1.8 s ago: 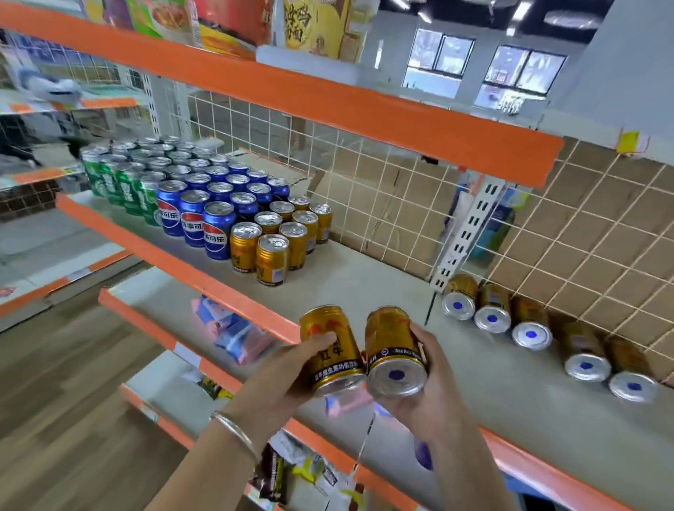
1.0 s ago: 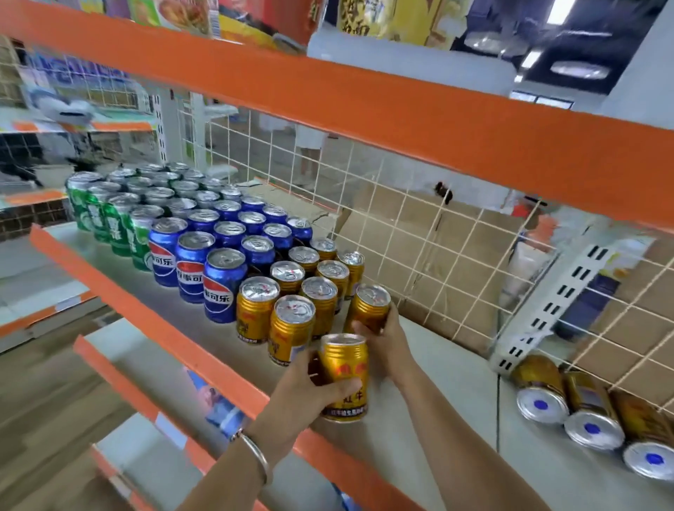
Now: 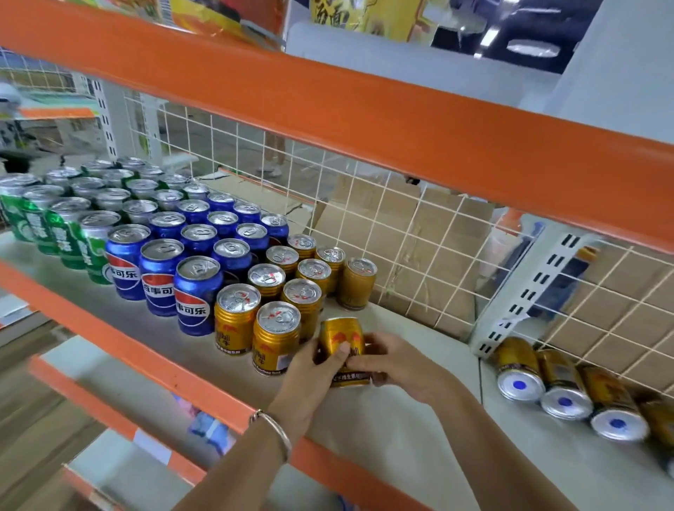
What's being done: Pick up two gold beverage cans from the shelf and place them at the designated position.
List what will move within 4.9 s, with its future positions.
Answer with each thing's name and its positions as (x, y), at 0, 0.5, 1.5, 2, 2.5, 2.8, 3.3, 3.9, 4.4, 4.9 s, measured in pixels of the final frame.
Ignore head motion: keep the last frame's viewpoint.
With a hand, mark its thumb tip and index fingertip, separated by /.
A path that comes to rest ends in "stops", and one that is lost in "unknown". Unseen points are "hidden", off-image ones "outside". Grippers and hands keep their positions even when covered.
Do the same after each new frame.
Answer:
gold Red Bull can: (344, 351) (345, 301) stops
gold Red Bull can: (663, 434) (663, 434) (663, 434) (663, 434) (663, 434) (663, 434) outside (669, 460) outside outside
left hand: (351, 342)/(346, 341) (335, 386)/(319, 354) outside outside outside outside outside outside outside outside
right hand: (345, 361)/(345, 346) (330, 325)/(353, 293) outside outside outside outside outside outside outside outside

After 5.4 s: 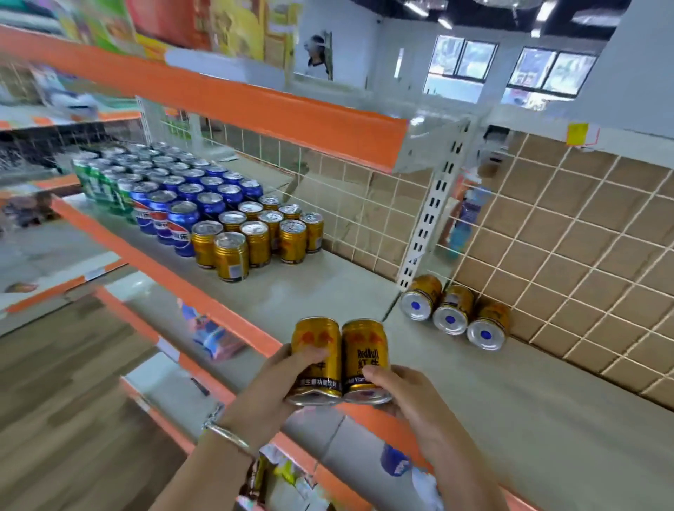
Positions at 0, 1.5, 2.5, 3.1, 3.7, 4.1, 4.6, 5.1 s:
gold Red Bull can: (365, 361) (280, 254) stops
gold Red Bull can: (315, 360) (223, 282) (255, 268) stops
left hand: (333, 355)/(332, 350) (221, 282)/(224, 261) (225, 281)/(248, 271) (260, 313)/(280, 311) (407, 398)/(415, 380) (434, 352)/(432, 340) (457, 322)/(458, 305) (474, 325)/(460, 294)
right hand: (358, 370)/(356, 382) (262, 267)/(294, 261) (234, 281)/(270, 271) (278, 320)/(320, 310) (421, 420)/(445, 409) (436, 378)/(455, 370) (480, 350)/(492, 357) (487, 316)/(502, 338)

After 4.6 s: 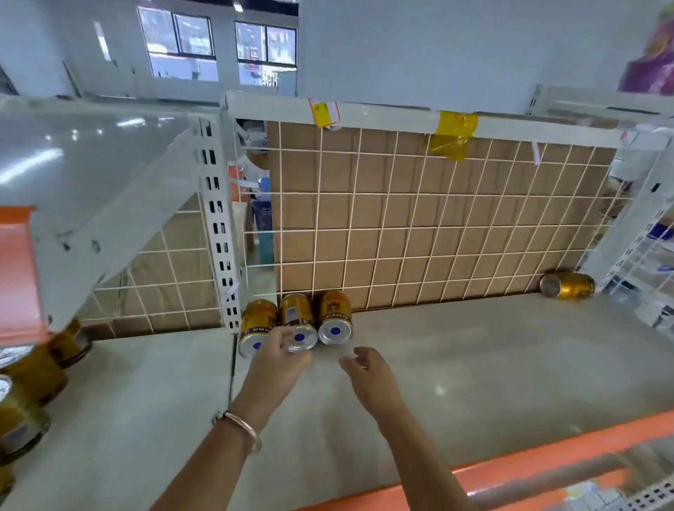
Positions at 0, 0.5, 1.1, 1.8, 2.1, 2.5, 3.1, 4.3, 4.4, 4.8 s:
gold Red Bull can: (335, 317) (335, 316) (375, 344) (363, 354) (310, 394) (137, 414) (96, 357) (62, 328) stops
gold Red Bull can: (298, 320) (298, 311) (340, 352) (326, 400) (261, 432) (72, 488) (44, 491) (4, 429) (48, 403) (44, 372)
left hand: (310, 349)/(302, 328) (323, 329)/(297, 303) (360, 324)/(333, 324) (344, 391)/(324, 369) (282, 433)/(260, 383) (137, 506)/(87, 444) outside/(66, 438) (34, 434)/(27, 425) (54, 457)/(58, 424) (58, 496)/(59, 446)
right hand: (341, 355)/(352, 348) (330, 312)/(349, 319) (364, 347)/(379, 348) (363, 367)/(348, 369) (313, 420)/(297, 396) (136, 461)/(150, 406) (90, 385)/(132, 350) (47, 451)/(67, 407) (55, 429)/(87, 387) (36, 404)/(83, 355)

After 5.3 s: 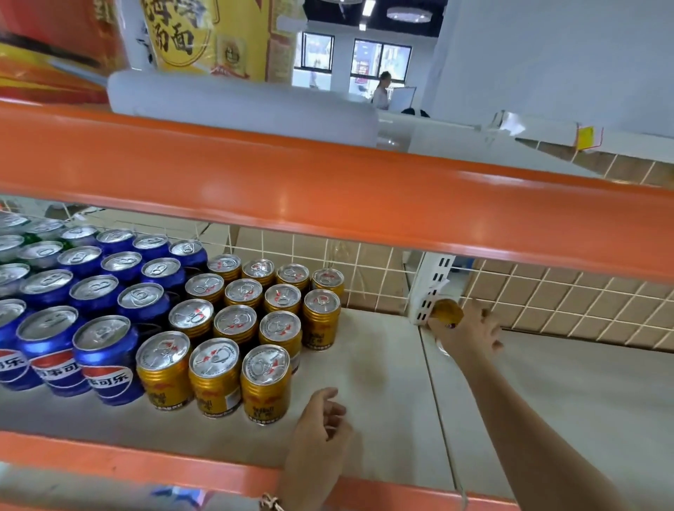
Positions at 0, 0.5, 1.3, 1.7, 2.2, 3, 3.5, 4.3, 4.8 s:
gold Red Bull can: (448, 319) (481, 365) outside outside outside outside outside outside outside
gold Red Bull can: outside outside outside outside outside outside outside outside (540, 503)
left hand: (346, 422)/(342, 391) (431, 397)/(431, 401) outside outside outside outside outside outside outside
right hand: (427, 322)/(471, 308) (506, 361)/(469, 370) outside outside outside outside outside outside outside

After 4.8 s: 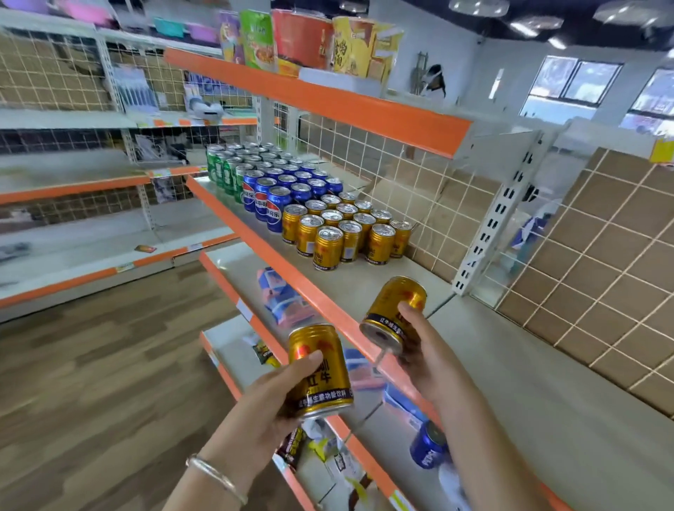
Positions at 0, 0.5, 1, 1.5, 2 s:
gold Red Bull can: (319, 370) (313, 282) (324, 258) (347, 255) (348, 263)
gold Red Bull can: (393, 314) (371, 260) (366, 250) (370, 246) (370, 246)
left hand: (323, 362)/(329, 365) (316, 275)/(320, 281) (329, 258)/(336, 254) (343, 258)/(356, 242) (311, 298)/(335, 303)
right hand: (391, 309)/(381, 321) (360, 260)/(368, 264) (346, 255)/(368, 259) (329, 276)/(347, 264) (328, 276)/(347, 265)

